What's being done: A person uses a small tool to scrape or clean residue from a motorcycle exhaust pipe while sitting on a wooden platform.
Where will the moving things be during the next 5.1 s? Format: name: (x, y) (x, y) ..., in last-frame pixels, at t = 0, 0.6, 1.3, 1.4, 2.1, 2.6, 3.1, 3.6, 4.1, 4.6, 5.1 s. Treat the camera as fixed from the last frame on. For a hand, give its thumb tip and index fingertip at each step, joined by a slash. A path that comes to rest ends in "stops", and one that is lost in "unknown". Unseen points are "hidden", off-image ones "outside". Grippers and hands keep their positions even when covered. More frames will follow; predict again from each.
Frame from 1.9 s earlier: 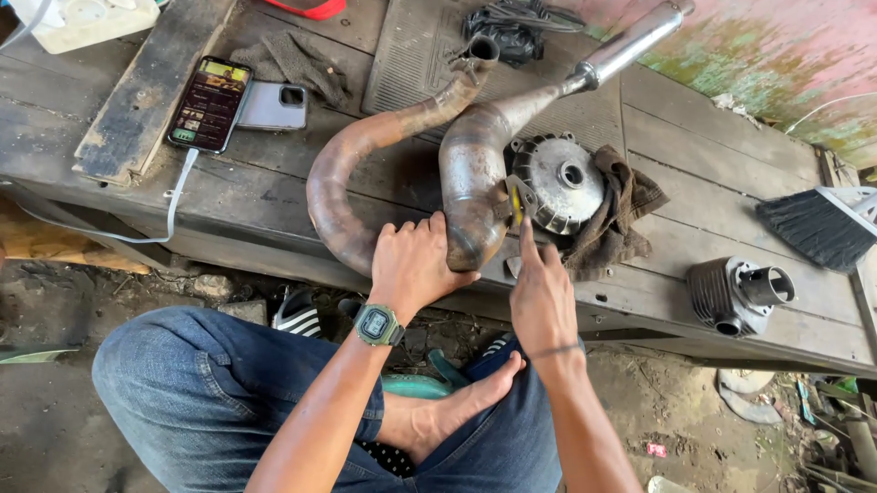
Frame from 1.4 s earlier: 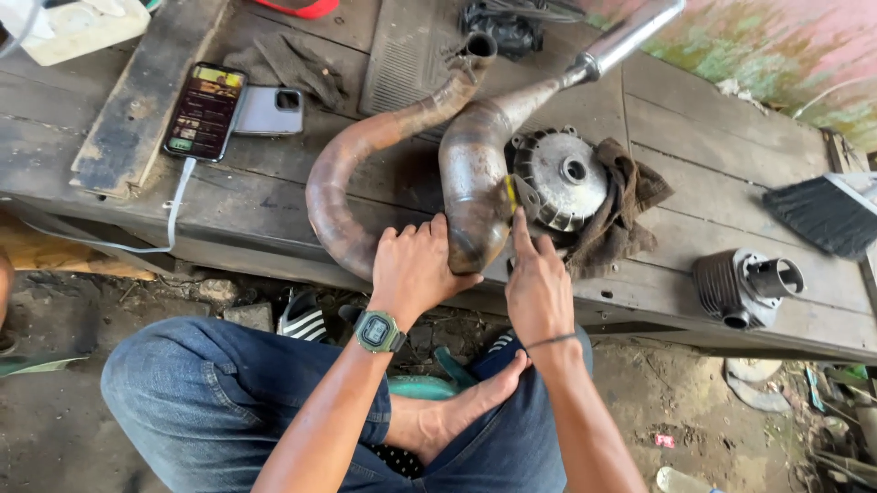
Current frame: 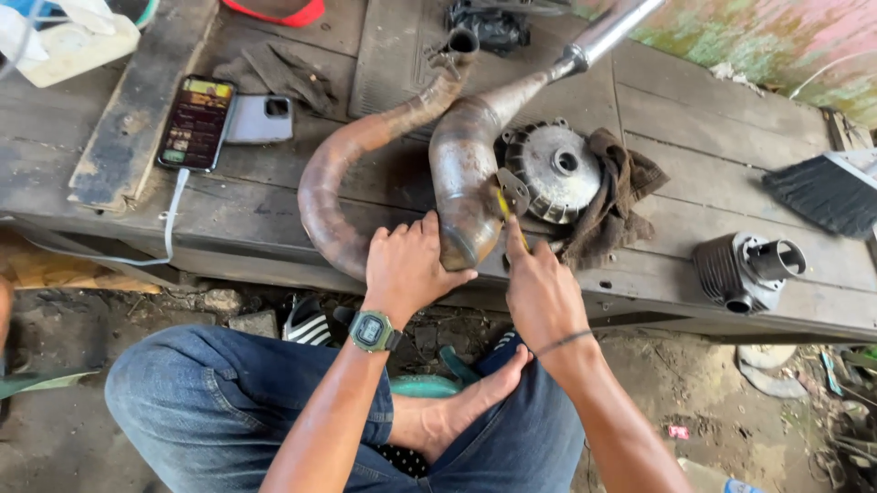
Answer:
small yellow-handled wire brush: (511, 222) (503, 225) (507, 223) (512, 201) (506, 214) (516, 203) (516, 211) (502, 222) (515, 212) (521, 209) (502, 223)
right hand: (521, 277)/(511, 225) (521, 282)/(505, 231) (528, 270)/(511, 226) (530, 258)/(516, 206) (523, 273)/(506, 226) (533, 257)/(517, 210) (535, 268)/(516, 223) (523, 280)/(506, 230) (527, 266)/(514, 218) (532, 259)/(521, 211) (521, 284)/(505, 237)

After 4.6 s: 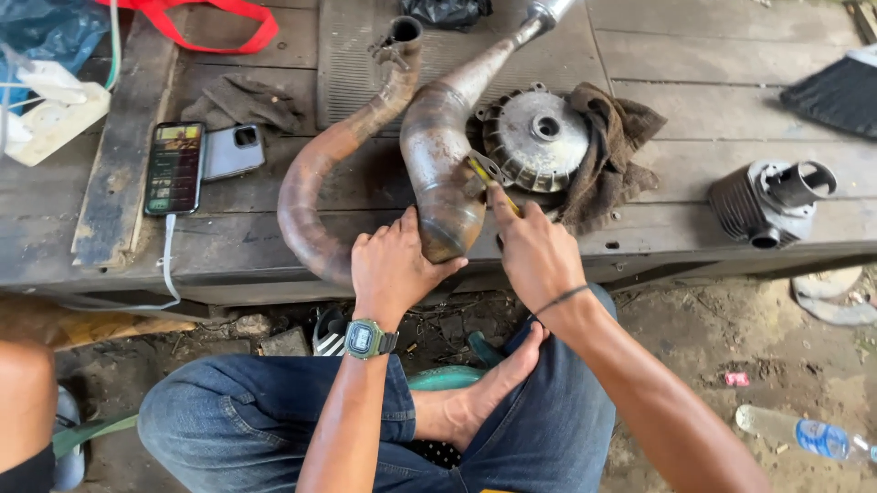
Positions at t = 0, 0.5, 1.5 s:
small yellow-handled wire brush: (493, 188) (478, 206) (486, 224)
right hand: (513, 237)/(495, 189) (507, 264)/(484, 219) (510, 276)/(494, 231)

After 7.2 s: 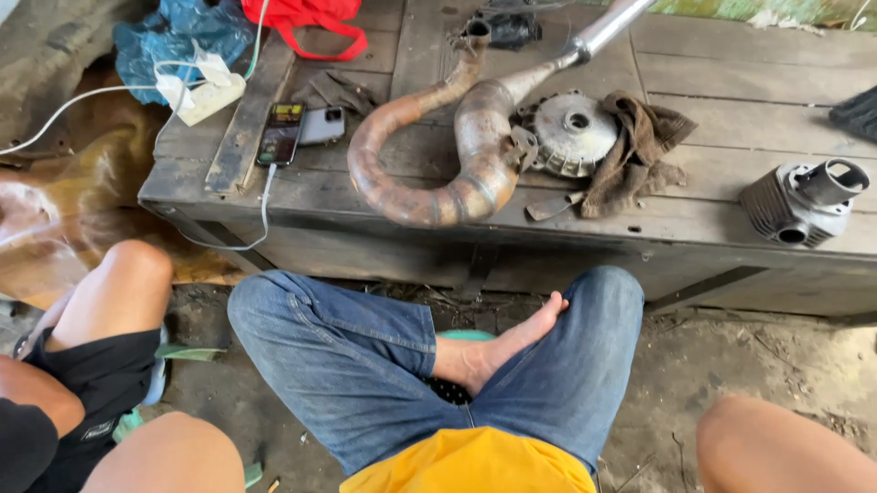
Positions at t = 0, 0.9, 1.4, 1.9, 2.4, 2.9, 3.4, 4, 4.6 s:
small yellow-handled wire brush: hidden hidden hidden (769, 242) (527, 180) (503, 175) (499, 149) (499, 173) (502, 164)

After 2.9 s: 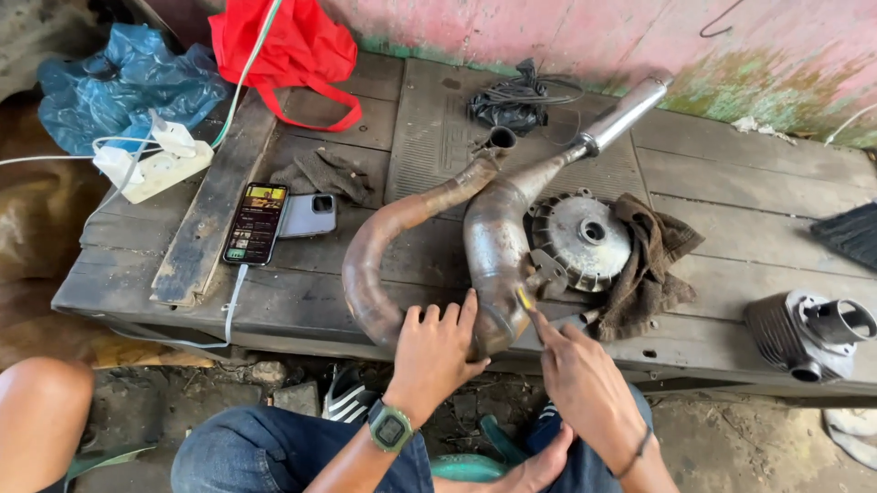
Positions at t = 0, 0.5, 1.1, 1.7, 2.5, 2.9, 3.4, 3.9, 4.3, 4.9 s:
small yellow-handled wire brush: (532, 310) (526, 278) (526, 305) (531, 296) (531, 270) (529, 268) (520, 288) (550, 366) (548, 350) (569, 357)
left hand: (487, 363)/(471, 290) (488, 362)/(470, 290) (491, 362)/(475, 290) (495, 362)/(478, 290) (496, 362)/(477, 289) (496, 358)/(478, 295) (496, 355)/(478, 294) (499, 360)/(477, 290) (521, 341)/(483, 288) (543, 373)/(555, 324)
right hand: (547, 349)/(537, 310) (545, 311)/(530, 278) (553, 335)/(535, 311) (538, 311)/(533, 277) (547, 297)/(533, 250) (542, 293)/(528, 258) (542, 320)/(527, 283) (545, 351)/(549, 330) (555, 331)/(550, 317) (578, 343)/(570, 330)

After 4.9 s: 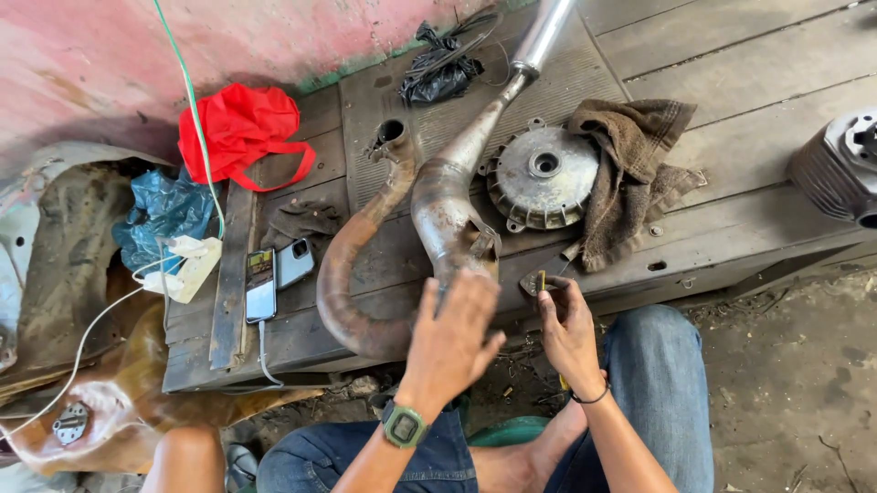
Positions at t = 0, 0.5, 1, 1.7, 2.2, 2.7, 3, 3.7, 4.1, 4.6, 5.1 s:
small yellow-handled wire brush: (545, 308) (545, 306) (512, 323) (515, 291) (504, 281) (495, 306) (501, 292) (502, 297) (506, 287) (500, 303) (497, 310)
left hand: (504, 337)/(499, 287) (505, 328)/(506, 316) (471, 274)/(426, 261) (484, 317)/(427, 256) (480, 326)/(427, 255) (483, 328)/(433, 254) (487, 325)/(433, 263) stops
right hand: (547, 291)/(543, 279) (541, 296)/(540, 283) (493, 314)/(497, 307) (504, 291)/(501, 281) (504, 286)/(499, 283) (503, 317)/(504, 320) (510, 303)/(509, 306) (508, 308)/(508, 313) (510, 299)/(512, 301) (504, 311)/(497, 306) (503, 318)/(494, 309)

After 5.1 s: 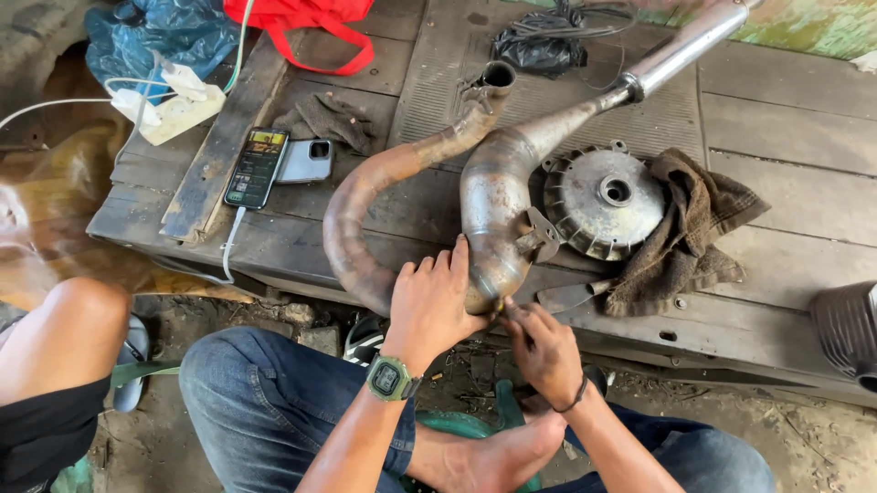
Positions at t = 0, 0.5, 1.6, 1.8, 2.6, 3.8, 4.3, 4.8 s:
small yellow-handled wire brush: (507, 311) (520, 301) (510, 310) (534, 292) (533, 301) (527, 297) (518, 286) (522, 286)
right hand: (510, 322)/(504, 309) (518, 313)/(517, 314) (508, 319)/(504, 308) (529, 298)/(525, 290) (526, 303)/(522, 294) (524, 305)/(517, 298) (520, 303)/(508, 292) (522, 300)/(516, 302)

